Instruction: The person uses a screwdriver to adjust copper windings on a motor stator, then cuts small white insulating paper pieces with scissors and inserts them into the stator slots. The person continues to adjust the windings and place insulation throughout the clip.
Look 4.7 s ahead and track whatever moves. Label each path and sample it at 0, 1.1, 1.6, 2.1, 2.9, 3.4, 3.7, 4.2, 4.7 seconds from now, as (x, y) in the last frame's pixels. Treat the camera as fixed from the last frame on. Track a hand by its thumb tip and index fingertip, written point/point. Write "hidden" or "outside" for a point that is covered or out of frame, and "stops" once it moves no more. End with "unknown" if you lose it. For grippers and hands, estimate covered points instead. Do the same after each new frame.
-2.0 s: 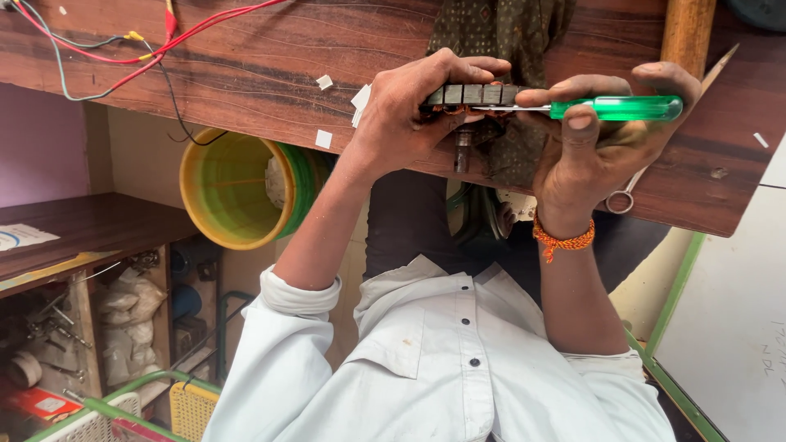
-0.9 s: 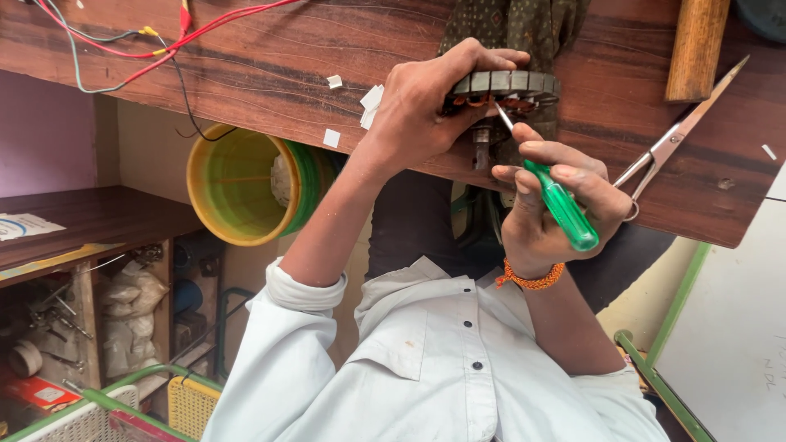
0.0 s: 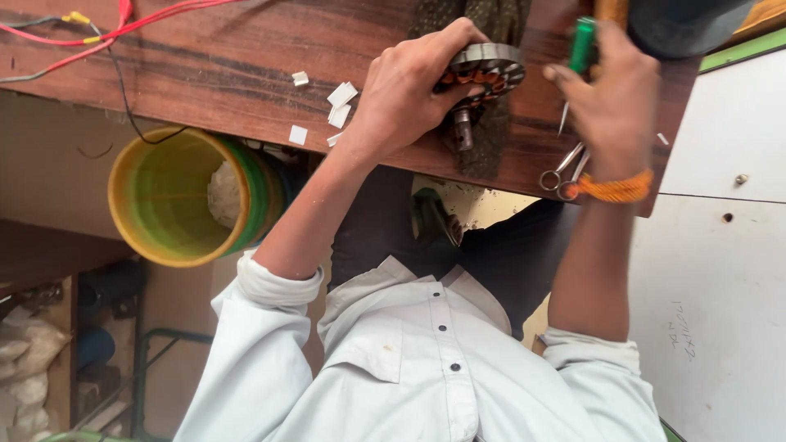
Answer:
green-handled screwdriver: (577, 64) (566, 7) stops
motor stator with copper windings: (479, 71) (479, 68) (464, 81) (433, 95) (467, 91) (468, 92) (518, 72) (478, 63) (464, 60)
left hand: (479, 81)/(477, 45) (477, 87)/(470, 48) (463, 112)/(468, 52) (440, 109)/(441, 78) (468, 104)/(452, 70) (459, 98)/(451, 69) (496, 55)/(527, 13) (468, 101)/(462, 26) (349, 153)/(346, 121)
right hand: (553, 56)/(590, 23) (503, 84)/(503, 94) (488, 86)/(491, 97) (465, 91)/(464, 102) (460, 94)/(487, 98) (556, 114)/(542, 107) (610, 156)/(600, 148) (601, 175)/(588, 170) (607, 177)/(592, 172)

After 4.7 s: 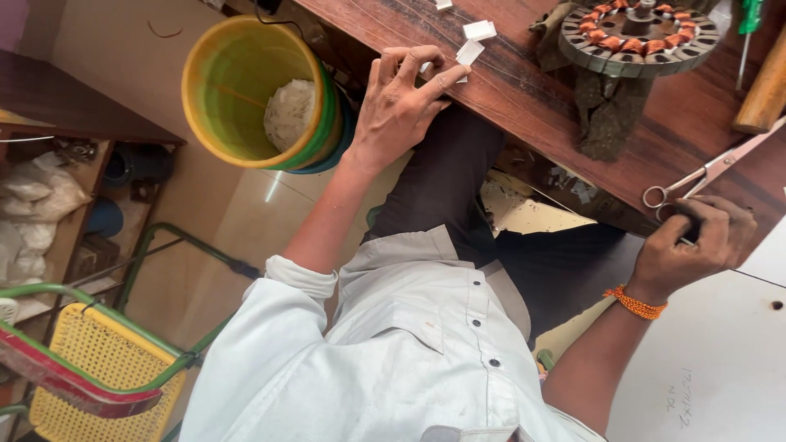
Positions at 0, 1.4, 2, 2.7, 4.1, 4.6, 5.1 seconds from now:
left hand: (443, 106)/(460, 68) (452, 8)/outside (497, 148)/(516, 135) (504, 122)/(521, 123) unknown
right hand: (691, 220)/(679, 210) (675, 227)/(670, 210) (642, 208)/(663, 209) (634, 210)/(647, 203) unknown

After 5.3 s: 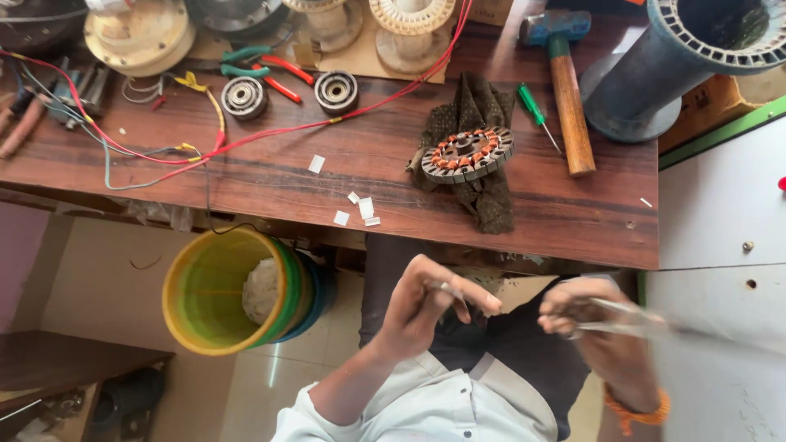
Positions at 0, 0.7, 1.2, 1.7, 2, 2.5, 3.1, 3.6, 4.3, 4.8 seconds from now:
steel scissors: (645, 327) (497, 314) (502, 310) (616, 289) (581, 277) (569, 297) (518, 268) (481, 292) (497, 285) (505, 283)
white insulating paper piece: (452, 292) (486, 274) (488, 273) (493, 278) (504, 305) (510, 304) (478, 263) (468, 255) (456, 234) (461, 240)
left hand: (449, 291)/(457, 293) (483, 268)/(485, 267) (486, 263)/(486, 266) (493, 282)/(499, 258) (495, 309)/(498, 293) (501, 310)/(501, 302) (473, 259)/(474, 247) (461, 250)/(464, 247) (448, 229)/(451, 226) (451, 237)/(459, 230)
right hand: (566, 339)/(559, 305) (495, 388)/(473, 344) (503, 382)/(487, 351) (540, 330)/(533, 291) (512, 307)/(516, 282) (499, 307)/(513, 292) (478, 326)/(473, 291) (476, 371)/(456, 325) (479, 354)/(469, 321) (468, 353)/(463, 298)

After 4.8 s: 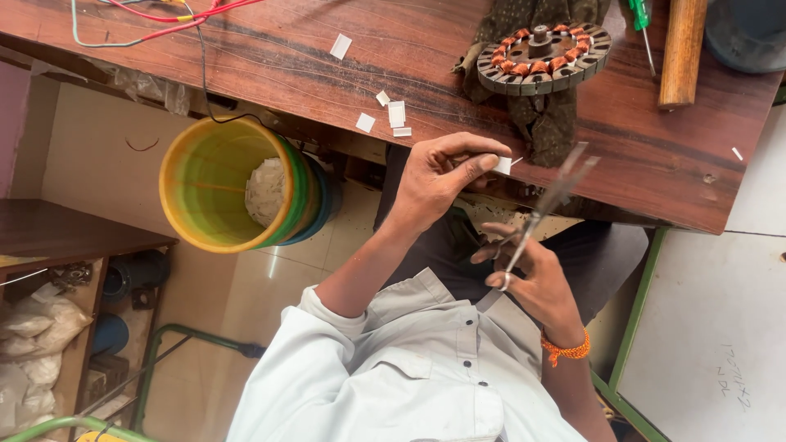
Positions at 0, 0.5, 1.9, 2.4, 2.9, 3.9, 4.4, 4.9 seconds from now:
steel scissors: (538, 219) (503, 226) (641, 153) stops
white insulating paper piece: (502, 165) (503, 182) (606, 172) (668, 176) (529, 226) (545, 234) (538, 240) (526, 229)
left hand: (494, 159)/(504, 152) (501, 176)/(503, 175) (589, 173)/(600, 154) (640, 175)/(651, 158) (521, 226)/(528, 215) (531, 233)/(544, 222) (529, 239)/(530, 234) (522, 231)/(519, 223)
right hand: (482, 283)/(484, 228) (477, 295)/(472, 252) (610, 178)/(628, 157) (661, 172)/(685, 188) (531, 228)/(546, 220) (547, 232)/(556, 226) (528, 234)/(550, 238) (526, 227)/(534, 219)

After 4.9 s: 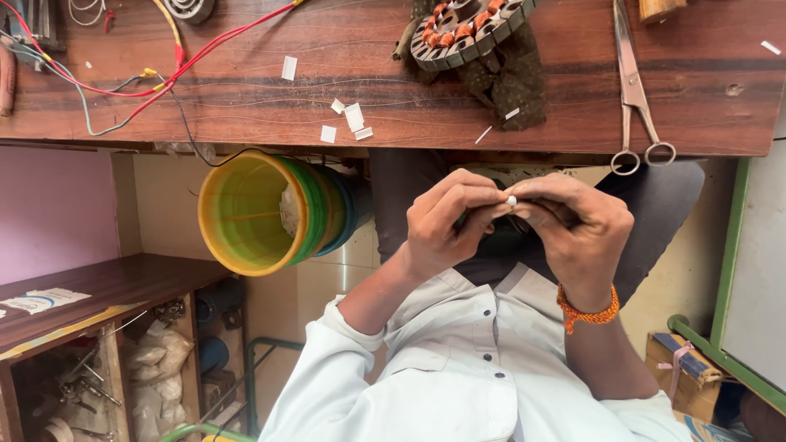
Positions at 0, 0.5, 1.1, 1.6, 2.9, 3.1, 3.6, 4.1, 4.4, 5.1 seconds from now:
motor stator with copper windings: (472, 25) (472, 25) (472, 25) (489, 9) (508, 16) (509, 8) (485, 27) (513, 30) (521, 18) (531, 5)
white insulating paper piece: (511, 200) (498, 199) (512, 201) (595, 181) (522, 46) (522, 54) (507, 71) (544, 64) (552, 19) (542, 17)
left hand: (506, 203)/(498, 196) (494, 212)/(491, 186) (508, 207)/(506, 201) (500, 53)/outside (503, 40)/outside (507, 24)/outside (487, 36)/outside (506, 50)/(501, 18) (515, 45)/(503, 10) (524, 37)/(499, 23)
right hand: (514, 197)/(519, 187) (503, 191)/(515, 186) (526, 200)/(526, 197) (605, 189)/(597, 175) (528, 40)/(539, 41) (526, 45)/(540, 43) (515, 57)/(525, 54) (553, 55)/(567, 46) (556, 17)/(576, 8) (566, 17)/(562, 5)

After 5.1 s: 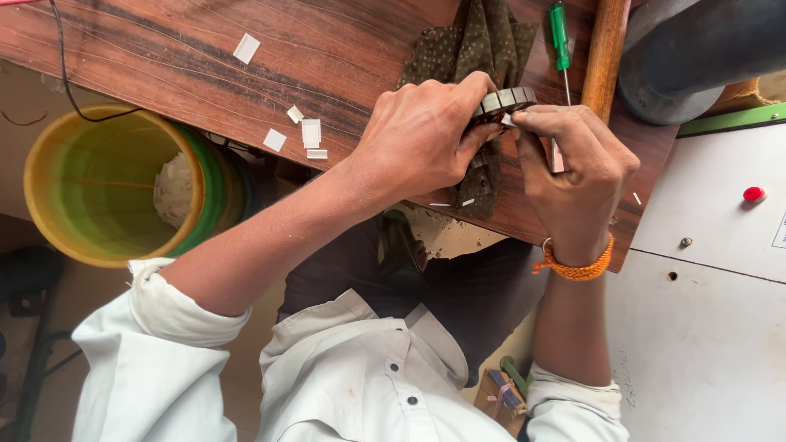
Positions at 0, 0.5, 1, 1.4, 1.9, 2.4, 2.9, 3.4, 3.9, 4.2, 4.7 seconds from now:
motor stator with copper windings: (501, 106) (508, 105) (511, 103) (516, 102) (524, 108) (526, 106) (520, 96) (514, 93) (508, 100) (513, 107) (462, 167)
white insulating paper piece: (507, 120) (520, 119) (515, 119) (524, 114) (525, 121) (517, 117) (509, 112) (509, 112) hidden hidden hidden
left hand: (487, 128)/(470, 107) (497, 128)/(474, 109) (490, 127)/(476, 110) (496, 131)/(479, 112) (497, 132)/(484, 112) (503, 128)/(489, 107) (502, 120)/(486, 96) (500, 118)/(482, 95) (491, 125)/(477, 100) (492, 131)/(482, 102) (449, 188)/(482, 144)
right hand: (523, 128)/(527, 119) (530, 118)/(536, 116) (525, 119)/(529, 118) (532, 109)/(540, 111) (534, 116)/(537, 122) (538, 119)/(535, 116) (537, 122)/(525, 109) (531, 117)/(521, 103) (521, 121)/(512, 110) (526, 129)/(515, 118) (452, 184)/(488, 130)

